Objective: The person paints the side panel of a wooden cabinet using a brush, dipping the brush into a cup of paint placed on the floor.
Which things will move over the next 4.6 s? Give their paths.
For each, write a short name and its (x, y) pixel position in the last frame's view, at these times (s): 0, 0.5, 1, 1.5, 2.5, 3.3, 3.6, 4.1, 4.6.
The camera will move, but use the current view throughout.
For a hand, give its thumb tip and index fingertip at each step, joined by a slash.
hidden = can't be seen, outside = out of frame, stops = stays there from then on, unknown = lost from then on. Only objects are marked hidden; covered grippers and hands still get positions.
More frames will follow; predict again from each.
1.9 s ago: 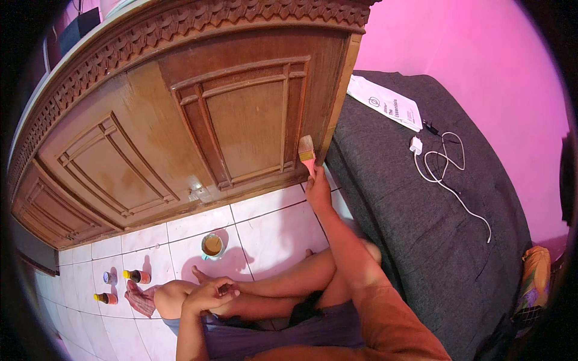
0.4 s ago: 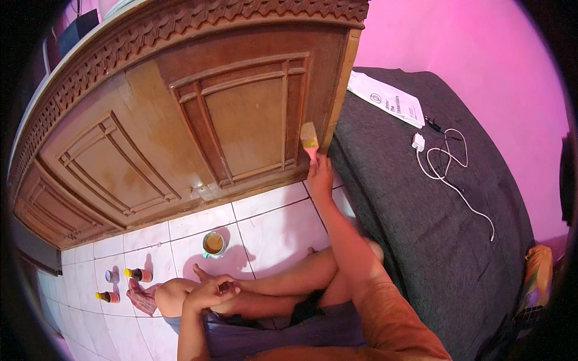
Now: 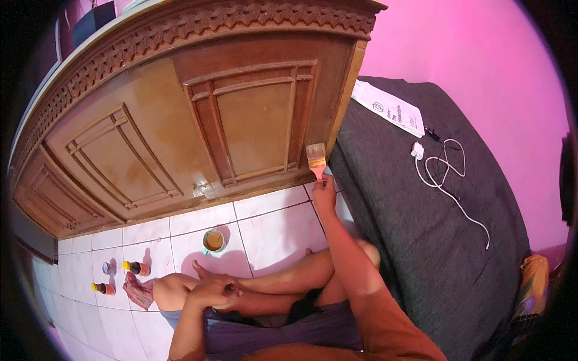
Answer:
paintbrush with pink handle: (317, 164) (330, 134) (318, 126) (304, 179) (215, 238) (226, 231) (239, 213) (261, 196) (256, 219)
teal cup of paint: (213, 240) (213, 240) (213, 240) (213, 240) (213, 240) (213, 240) (217, 237) (232, 229) (249, 230)
left hand: (237, 295)/(237, 286) (260, 300)/(256, 288) (260, 292)/(253, 288) (261, 288)/(245, 287) (185, 232)/(184, 237) (207, 257)/(208, 255) (210, 253)/(211, 250) (228, 246)/(227, 246) (242, 246)/(242, 245)
right hand: (318, 179)/(320, 176) (327, 151)/(326, 148) (320, 139)/(323, 136) (308, 190)/(312, 185) (224, 240)/(226, 235) (237, 232)/(239, 228) (253, 215)/(253, 216) (276, 198)/(276, 200) (268, 220)/(270, 216)

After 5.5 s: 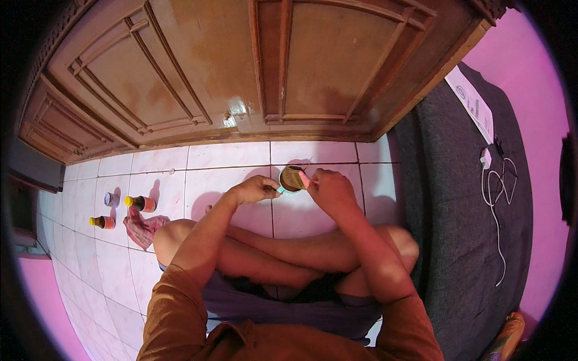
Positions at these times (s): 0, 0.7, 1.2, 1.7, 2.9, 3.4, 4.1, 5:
paintbrush with pink handle: (301, 178) (303, 179) (299, 176) (301, 172) (320, 162) (374, 127) (478, 40) (453, 56)
left hand: (278, 196)/(280, 192) (278, 196)/(279, 194) (278, 197)/(278, 194) (278, 196)/(279, 192) (249, 185)/(247, 178) (243, 200)/(238, 197) (244, 194)/(240, 190) (245, 193)/(243, 190)
right hand: (307, 177)/(319, 183) (308, 172)/(318, 177) (307, 172)/(310, 174) (315, 165)/(315, 167) (345, 163)/(344, 167) (407, 144)/(396, 140) (495, 78)/(487, 61) (467, 85)/(459, 73)

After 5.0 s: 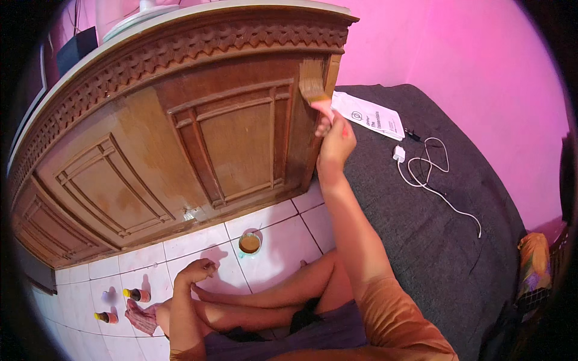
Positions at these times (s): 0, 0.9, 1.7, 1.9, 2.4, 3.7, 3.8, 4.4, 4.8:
paintbrush with pink handle: (320, 101) (323, 81) (330, 77) (326, 95) (326, 84) (308, 143) (308, 122) (305, 162) (257, 224)
right hand: (337, 116)/(330, 111) (343, 106)/(336, 97) (349, 94)/(342, 86) (345, 112)/(338, 103) (345, 105)/(339, 97) (322, 140)/(308, 146) (325, 118)/(310, 124) (322, 169)/(318, 165) (270, 213)/(270, 211)

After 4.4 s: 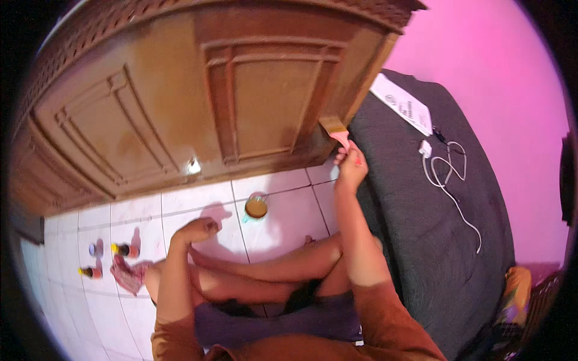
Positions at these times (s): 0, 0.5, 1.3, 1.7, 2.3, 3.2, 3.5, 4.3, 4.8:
paintbrush with pink handle: (339, 134) (275, 188) (257, 200) (259, 199) (282, 196) (350, 144) (350, 120) (348, 119) (383, 58)
left hand: (220, 229)/(217, 228) (227, 223)/(222, 223) (229, 221)/(224, 222) (229, 221)/(224, 222) (229, 221)/(223, 222) (224, 224)/(219, 224) stops
right hand: (355, 145)/(351, 139) (293, 179)/(293, 177) (258, 190)/(264, 190) (262, 189)/(268, 189) (302, 183)/(301, 188) (369, 156)/(365, 155) (370, 126)/(366, 124) (367, 121)/(351, 125) (406, 81)/(397, 78)

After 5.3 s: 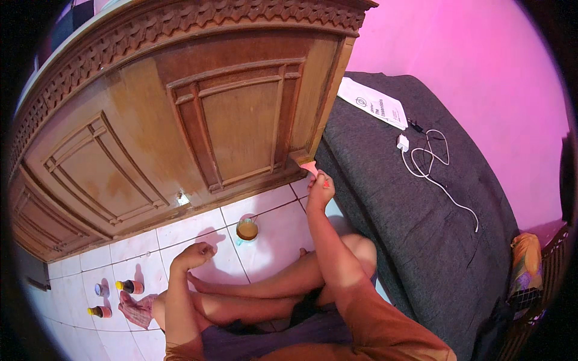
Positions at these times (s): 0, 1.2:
paintbrush with pink handle: (307, 164) (317, 133)
right hand: (320, 173)/(317, 171) (334, 142)/(327, 143)

